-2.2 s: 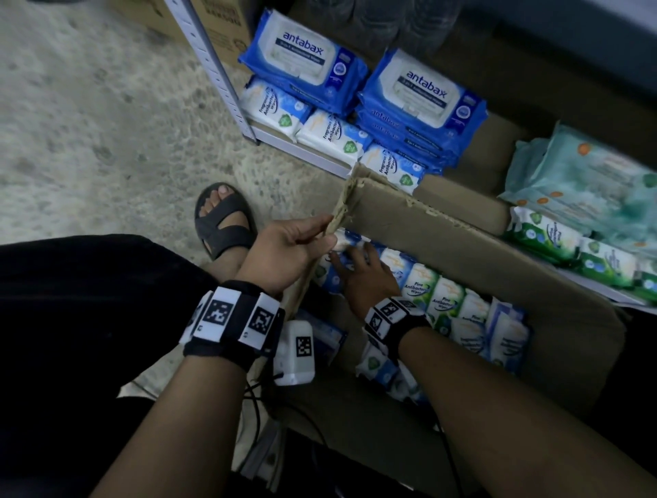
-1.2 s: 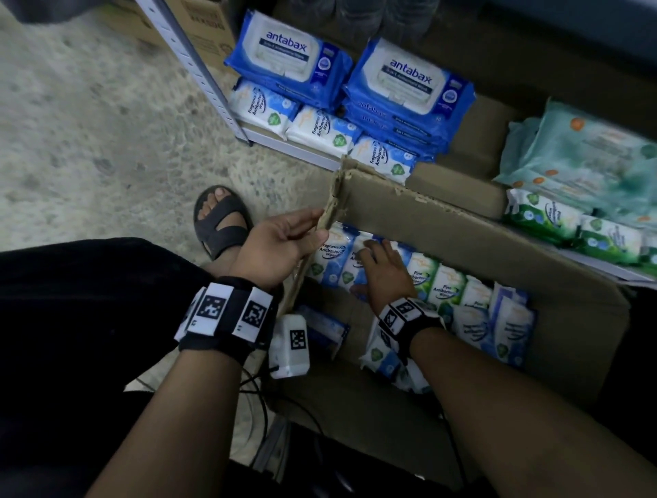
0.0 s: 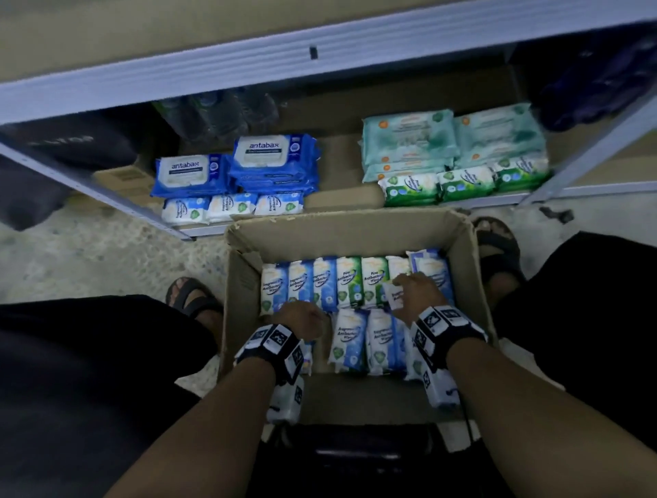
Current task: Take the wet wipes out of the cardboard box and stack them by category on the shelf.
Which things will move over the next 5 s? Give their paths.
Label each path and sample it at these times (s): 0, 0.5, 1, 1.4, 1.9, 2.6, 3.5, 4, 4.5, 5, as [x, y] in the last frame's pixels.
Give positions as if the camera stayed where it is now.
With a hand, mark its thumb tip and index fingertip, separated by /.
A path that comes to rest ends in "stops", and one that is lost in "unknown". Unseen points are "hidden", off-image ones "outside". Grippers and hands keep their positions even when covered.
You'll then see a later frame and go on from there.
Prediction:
blue and white wipes pack: [295, 354] [299, 355] [300, 356] [306, 330] [353, 295] hidden hidden hidden hidden hidden
blue and white wipes pack: [349, 340] [349, 340] [349, 340] [351, 328] [353, 320] [360, 306] [313, 342] [317, 345] [322, 341] hidden
blue and white wipes pack: [404, 294] [404, 294] [404, 294] [404, 294] hidden hidden [403, 296] [405, 297] [405, 296] [370, 293]
left hand: [319, 326]/[322, 316] [297, 347]/[296, 325] [291, 345]/[285, 339] [308, 314]/[297, 298] [345, 291]/[349, 280] [364, 315]/[346, 297] [313, 341]/[297, 333] [320, 340]/[302, 327] [321, 339]/[304, 331] [357, 274]/[358, 285]
right hand: [391, 311]/[395, 281] [381, 300]/[373, 282] [357, 335]/[352, 306] [350, 329]/[362, 319] [361, 299]/[364, 292] [359, 292]/[364, 291] [407, 294]/[416, 288] [410, 301]/[413, 292] [404, 305]/[418, 284] [367, 291]/[372, 288]

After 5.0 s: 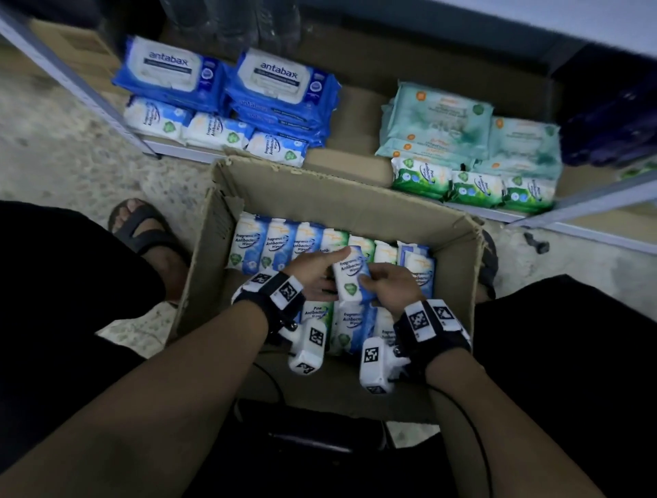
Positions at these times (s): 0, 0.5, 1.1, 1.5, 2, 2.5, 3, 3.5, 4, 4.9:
blue and white wipes pack: [352, 275] [316, 277] [328, 271] [350, 266] [315, 274] [272, 273] [253, 303] [245, 306] [243, 305] [237, 316]
blue and white wipes pack: [418, 272] [413, 265] [386, 266] [379, 257] hidden hidden hidden hidden hidden hidden
left hand: [353, 255]/[347, 265] [319, 276]/[320, 270] [333, 272]/[331, 268] [347, 262]/[340, 260] [326, 264]/[315, 257] [212, 234]/[201, 217] [201, 241]/[212, 228] [209, 244]/[214, 223] stops
right hand: [355, 274]/[359, 272] [400, 288]/[413, 263] [388, 275]/[407, 254] [367, 265]/[370, 256] [323, 260]/[321, 264] [268, 276]/[278, 276] [244, 303]/[275, 290] [236, 304]/[268, 287] [253, 298]/[249, 280] [250, 312]/[235, 285]

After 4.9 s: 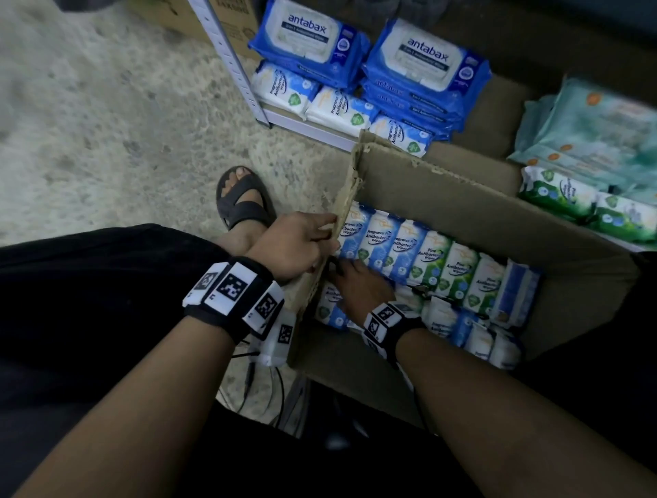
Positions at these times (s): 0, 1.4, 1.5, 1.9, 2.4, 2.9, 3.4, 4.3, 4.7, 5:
blue and white wipes pack: [332, 305] [351, 314] [351, 314] hidden hidden hidden hidden hidden hidden hidden
blue and white wipes pack: [435, 335] [435, 335] [435, 335] [435, 335] [439, 337] [445, 343] [452, 288] [433, 242] [426, 250] [434, 264]
blue and white wipes pack: hidden hidden hidden [484, 368] [490, 368] [490, 374] [542, 335] [594, 288] [506, 317] [486, 347]
left hand: [336, 237]/[334, 209] [331, 250]/[330, 196] [357, 252]/[361, 187] [438, 312]/[435, 304] [443, 323]/[446, 296] [450, 342]/[433, 326] [472, 273]/[454, 263] [448, 231]/[437, 226] [445, 237]/[445, 220] [456, 312]/[462, 251]
right hand: [341, 302]/[330, 271] [429, 315]/[436, 276] [455, 316]/[468, 284] [496, 342]/[504, 313] [499, 362]/[503, 320] [487, 361]/[488, 334] [535, 315]/[549, 307] [557, 274]/[559, 260] [507, 267]/[497, 246] [483, 283]/[485, 262]

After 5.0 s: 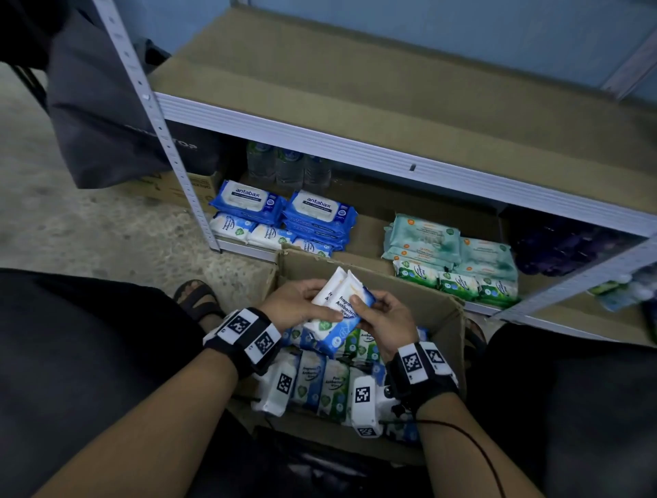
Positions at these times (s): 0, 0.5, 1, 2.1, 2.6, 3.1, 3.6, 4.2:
blue and white wipes pack: [342, 313] [327, 317] [287, 362] [262, 372] [262, 370] [260, 371] [265, 365] [265, 365]
left hand: [340, 320]/[340, 289] [325, 324]/[325, 293] [267, 327]/[262, 304] [259, 330]/[268, 305] [263, 330]/[275, 302] [266, 327]/[276, 302] [267, 327]/[276, 308] [262, 322]/[269, 300]
right hand: [348, 297]/[357, 298] [335, 312]/[336, 305] [292, 354]/[305, 343] [265, 351]/[272, 337] [295, 387]/[285, 378] [285, 388]/[268, 374] [312, 390]/[302, 384] [319, 358]/[312, 360]

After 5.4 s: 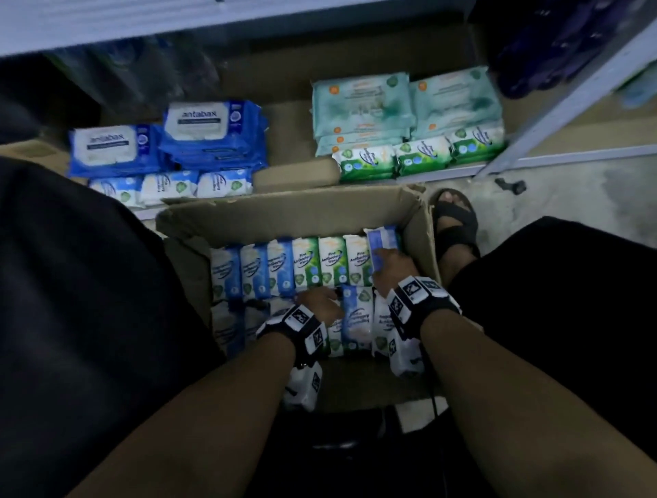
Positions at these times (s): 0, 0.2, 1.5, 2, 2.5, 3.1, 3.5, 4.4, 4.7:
blue and white wipes pack: [356, 316] [357, 315] [267, 283] [241, 290] [245, 291] [265, 304] hidden hidden hidden
blue and white wipes pack: [383, 244] [383, 246] [345, 267] [330, 257] [314, 281] [291, 301] [285, 310] [255, 264] [252, 258]
left hand: [346, 312]/[335, 298] [357, 306]/[345, 318] [259, 287]/[247, 265] [231, 276]/[224, 271] [241, 265]/[235, 257] [271, 286]/[277, 277] [287, 312]/[283, 293] [244, 259]/[240, 263] [243, 259]/[230, 248]
right hand: [375, 268]/[377, 251] [381, 268]/[388, 249] [357, 269]/[350, 265] [328, 268]/[340, 252] [309, 260]/[320, 258] [299, 301]/[313, 268] [297, 309]/[316, 285] [364, 295]/[364, 287] [367, 285]/[366, 280]

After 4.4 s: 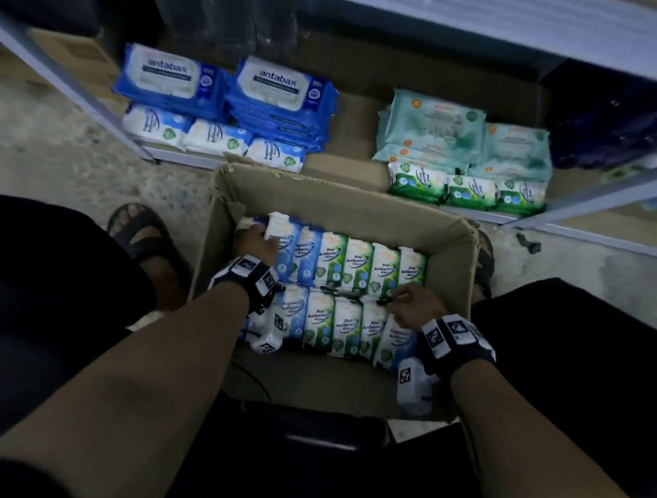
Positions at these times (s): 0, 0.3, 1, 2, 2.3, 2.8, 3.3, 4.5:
blue and white wipes pack: [395, 343] [396, 341] [400, 342] [438, 349] [441, 344] [398, 312] [345, 292] [315, 244]
blue and white wipes pack: hidden hidden hidden hidden [405, 316] hidden hidden [342, 268]
left hand: [276, 237]/[267, 239] [277, 237]/[266, 222] [378, 307]/[379, 300] [415, 328]/[397, 329] [411, 307]/[400, 307] [419, 285]/[402, 283] [343, 270]/[336, 248] [286, 253]/[276, 251]
right hand: [386, 307]/[391, 300] [391, 298]/[390, 293] [410, 336]/[408, 317] [447, 349]/[456, 336] [451, 340]/[462, 324] [420, 292]/[415, 301] [364, 262]/[359, 273] [363, 224]/[346, 232]

